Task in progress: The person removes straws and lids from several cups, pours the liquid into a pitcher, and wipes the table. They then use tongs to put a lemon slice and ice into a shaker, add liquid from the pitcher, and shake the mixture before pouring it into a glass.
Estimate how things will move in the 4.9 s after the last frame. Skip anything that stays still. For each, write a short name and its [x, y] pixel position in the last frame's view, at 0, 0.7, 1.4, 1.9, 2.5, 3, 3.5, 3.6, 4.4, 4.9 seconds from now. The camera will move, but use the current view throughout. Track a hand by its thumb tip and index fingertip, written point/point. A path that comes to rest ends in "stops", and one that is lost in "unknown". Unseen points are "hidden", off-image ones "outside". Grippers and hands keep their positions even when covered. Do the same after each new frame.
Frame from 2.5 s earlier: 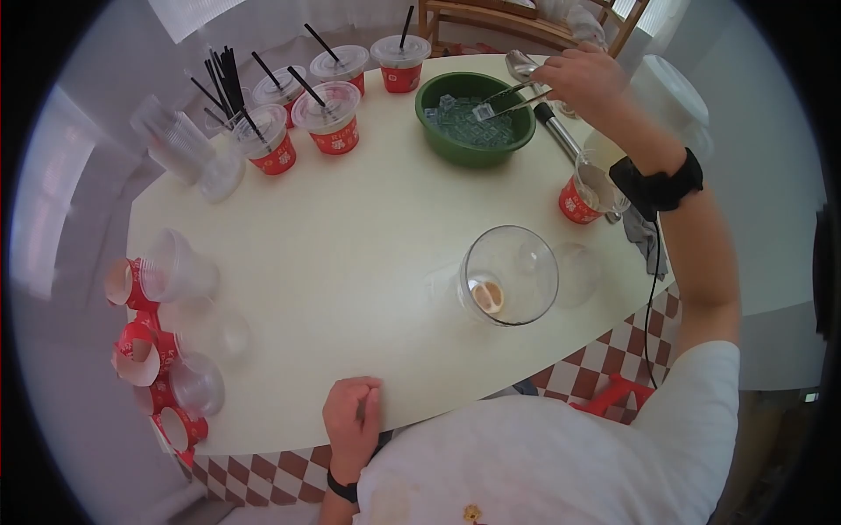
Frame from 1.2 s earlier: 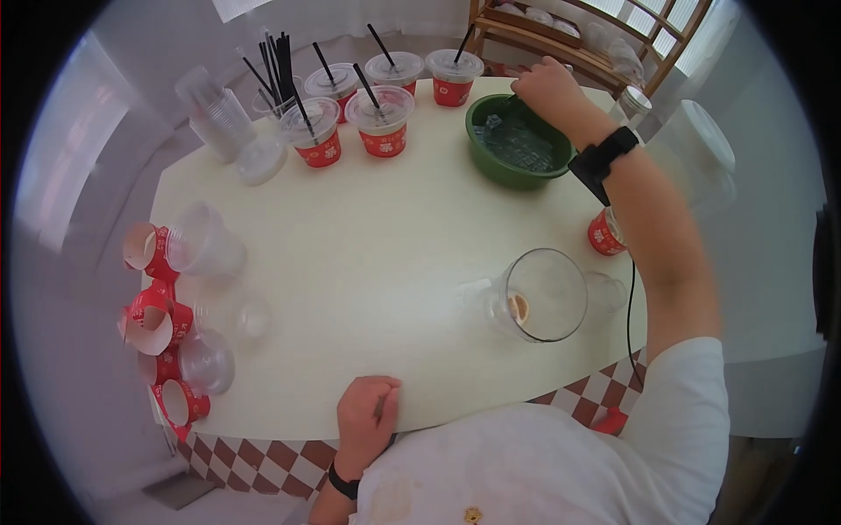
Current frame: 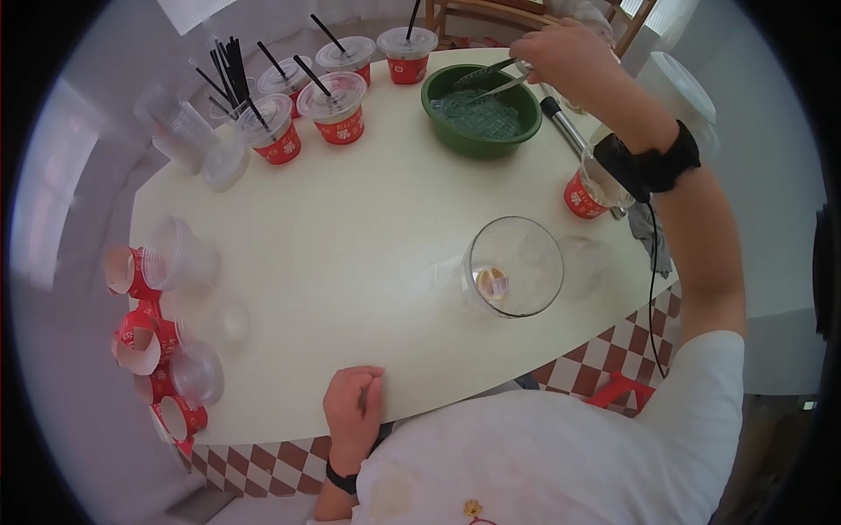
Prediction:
metal tongs: [491, 79] [460, 94] [579, 238] [492, 94] [500, 111] stops
translucent pitcher with white lid: [668, 108] [668, 108] [668, 108] [668, 108] [668, 108] [664, 124] [737, 174] [738, 198] [652, 265] [652, 260]
left hand: [376, 381]/[372, 382] [375, 381]/[371, 382] [377, 382]/[374, 383] [376, 381]/[374, 382] [383, 386]/[373, 395] [380, 386]/[368, 401] stops
right hand: [535, 75]/[524, 58] [488, 75]/[484, 77] [636, 236]/[621, 195] [504, 115]/[515, 105] [724, 100]/[737, 83] [714, 123]/[705, 141] unknown

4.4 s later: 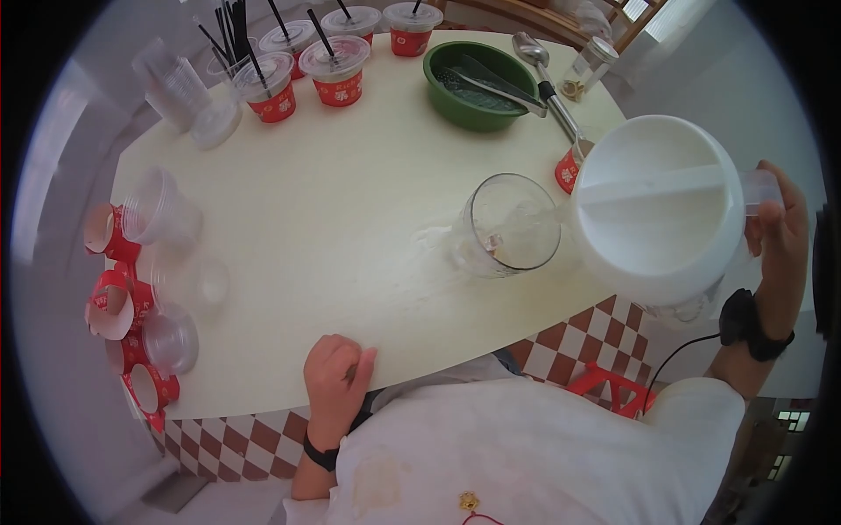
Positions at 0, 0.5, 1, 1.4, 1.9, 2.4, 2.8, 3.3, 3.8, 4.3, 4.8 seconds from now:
translucent pitcher with white lid: [654, 217] [653, 215] [686, 232] [728, 188] [653, 112] [634, 106] [666, 122] stops
clear domed shaker lid: [571, 240] [571, 240] [571, 240] [571, 240] [571, 240] [571, 240] [571, 240] [614, 224] [532, 217] [544, 218] [544, 218]
small clear shaker cap: [529, 220] [529, 220] [529, 220] [529, 220] [529, 220] [529, 220] [529, 220] [529, 220] [554, 212] [589, 201] [637, 186]
right hand: [768, 205]/[740, 169] [765, 198]/[745, 152] [788, 236]/[755, 211] [810, 224]/[791, 213] [716, 121]/[706, 137] [697, 124]/[685, 126] [619, 245]/[639, 219] [647, 211]/[637, 182] [517, 213]/[527, 167] [549, 204]/[553, 159] [622, 189]/[636, 158]

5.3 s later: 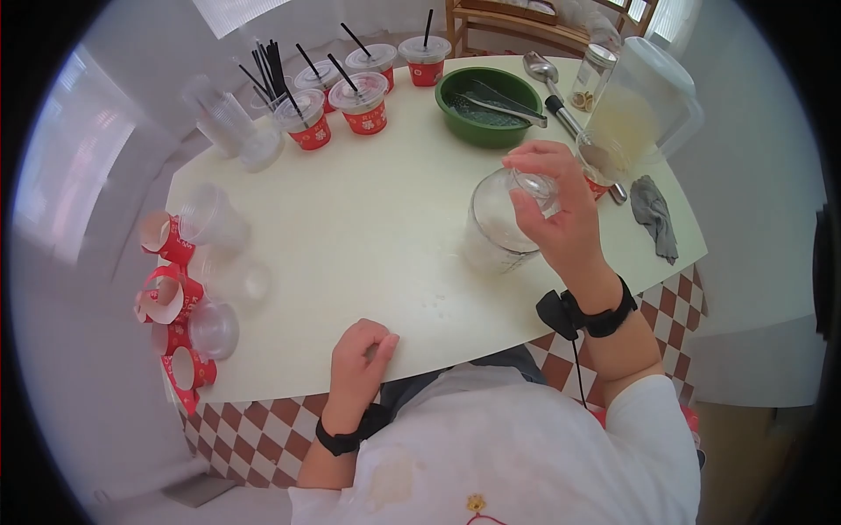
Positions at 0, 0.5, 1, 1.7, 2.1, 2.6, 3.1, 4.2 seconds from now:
clear measuring shaker cup: [501, 232] [530, 227] [477, 204] [450, 212] [446, 206] [447, 210] [440, 211] [426, 224]
clear domed shaker lid: [516, 205] [582, 222] [562, 196] [495, 185] [507, 188] [489, 189] [473, 184] [544, 325]
small clear shaker cap: [535, 188] [621, 211] [630, 192] [533, 162] [563, 169] [532, 168] [515, 158] [655, 368]
lemon slice: hidden hidden [429, 189] [438, 244] [437, 246] [436, 249] [436, 252] hidden
left hand: [393, 340]/[386, 343] [489, 206]/[505, 212] [422, 195]/[454, 185] [411, 212]/[437, 206] [410, 207]/[437, 194] [410, 210]/[439, 201] [405, 212]/[435, 207] [369, 210]/[404, 175]
right hand: [512, 194]/[521, 161] [605, 231]/[621, 197] [652, 213]/[648, 152] [520, 166]/[524, 123] [553, 189]/[557, 135] [513, 170]/[513, 131] [496, 147]/[492, 122] [639, 391]/[719, 307]

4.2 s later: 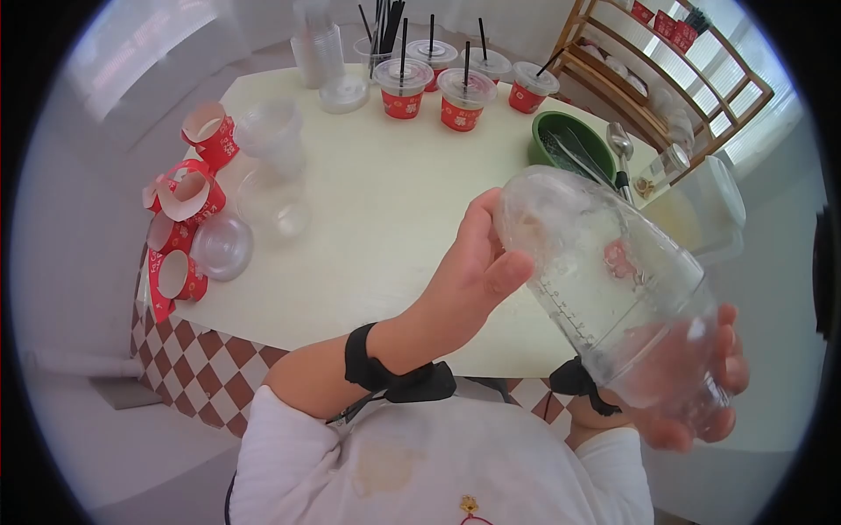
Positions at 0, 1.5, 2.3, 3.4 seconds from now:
clear measuring shaker cup: [585, 256] [500, 243] [489, 254] [421, 278]
clear domed shaker lid: [661, 361] [537, 223] [506, 229] [495, 234]
small clear shaker cap: [700, 407] [562, 205] [600, 191] hidden
left hand: [505, 213]/[527, 193] [471, 253]/[476, 245] [411, 308]/[417, 281] [446, 304]/[428, 248]
right hand: [669, 429]/[734, 384] [544, 199]/[553, 173] [574, 191]/[614, 157] [536, 253]/[559, 184]

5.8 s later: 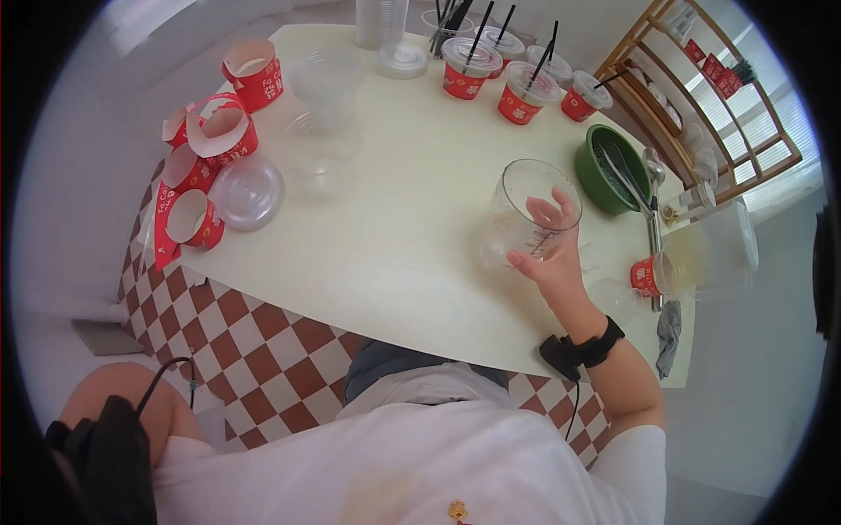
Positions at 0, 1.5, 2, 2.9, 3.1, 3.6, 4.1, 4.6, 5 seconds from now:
clear measuring shaker cup: [530, 217] [379, 110] [330, 112] [501, 192] [563, 258] [603, 281] stops
lemon slice: hidden hidden [346, 137] [328, 183] stops
clear plastic cup lid: [246, 192] [246, 192] [246, 192] [246, 192] [246, 192] [246, 187] [256, 197] [332, 120] [324, 131]
right hand: [503, 254]/[548, 186] [346, 94]/[382, 83] [272, 101]/[360, 60] [488, 251]/[534, 164] [534, 299]/[593, 236] [568, 313]/[624, 273] [583, 367]/[687, 297] [361, 100]/[360, 90] [345, 105]/[348, 112]

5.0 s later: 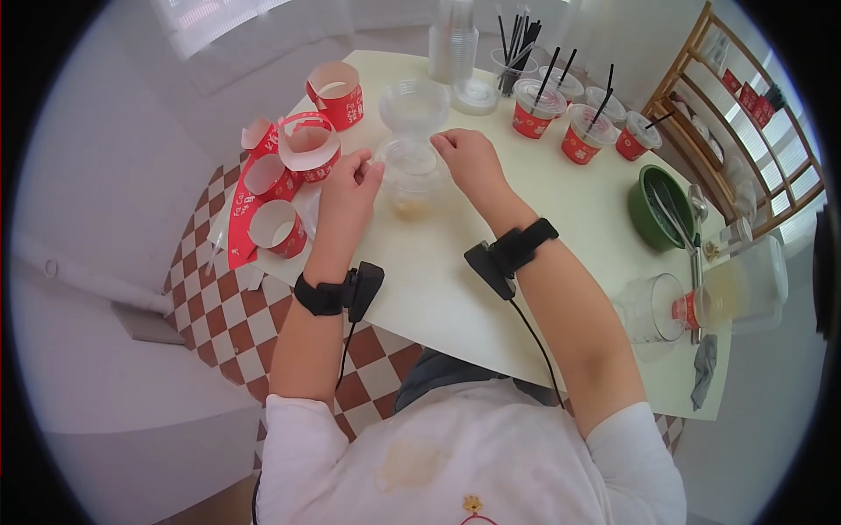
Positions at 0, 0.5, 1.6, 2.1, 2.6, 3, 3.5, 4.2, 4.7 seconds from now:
clear plastic cup: [411, 181] [411, 181] [413, 190] [431, 166] [446, 196] [492, 183] [486, 195] [498, 208] [498, 206]
clear plastic cup lid: [410, 160] [409, 169] [414, 183] [450, 132] [447, 184] [495, 170] [489, 186] [496, 193] [497, 192]
red paper cup sleeve: [279, 228] [279, 228] [275, 231] [329, 232] [432, 230] [486, 202] [471, 207] hidden hidden
left hand: [380, 165]/[365, 156] [373, 168]/[380, 167] [265, 229]/[240, 222] [350, 258]/[293, 219] [468, 249]/[426, 181] [503, 219]/[473, 155] [496, 221]/[477, 170] [491, 223]/[481, 174] [492, 223]/[485, 175]
right hand: [435, 140]/[436, 145] [418, 144]/[422, 142] [408, 218]/[399, 157] [427, 180]/[425, 101] [447, 229]/[438, 143] [478, 159]/[496, 108] [550, 5]/[559, 9] [542, 32]/[535, 20] [542, 19]/[547, 20]

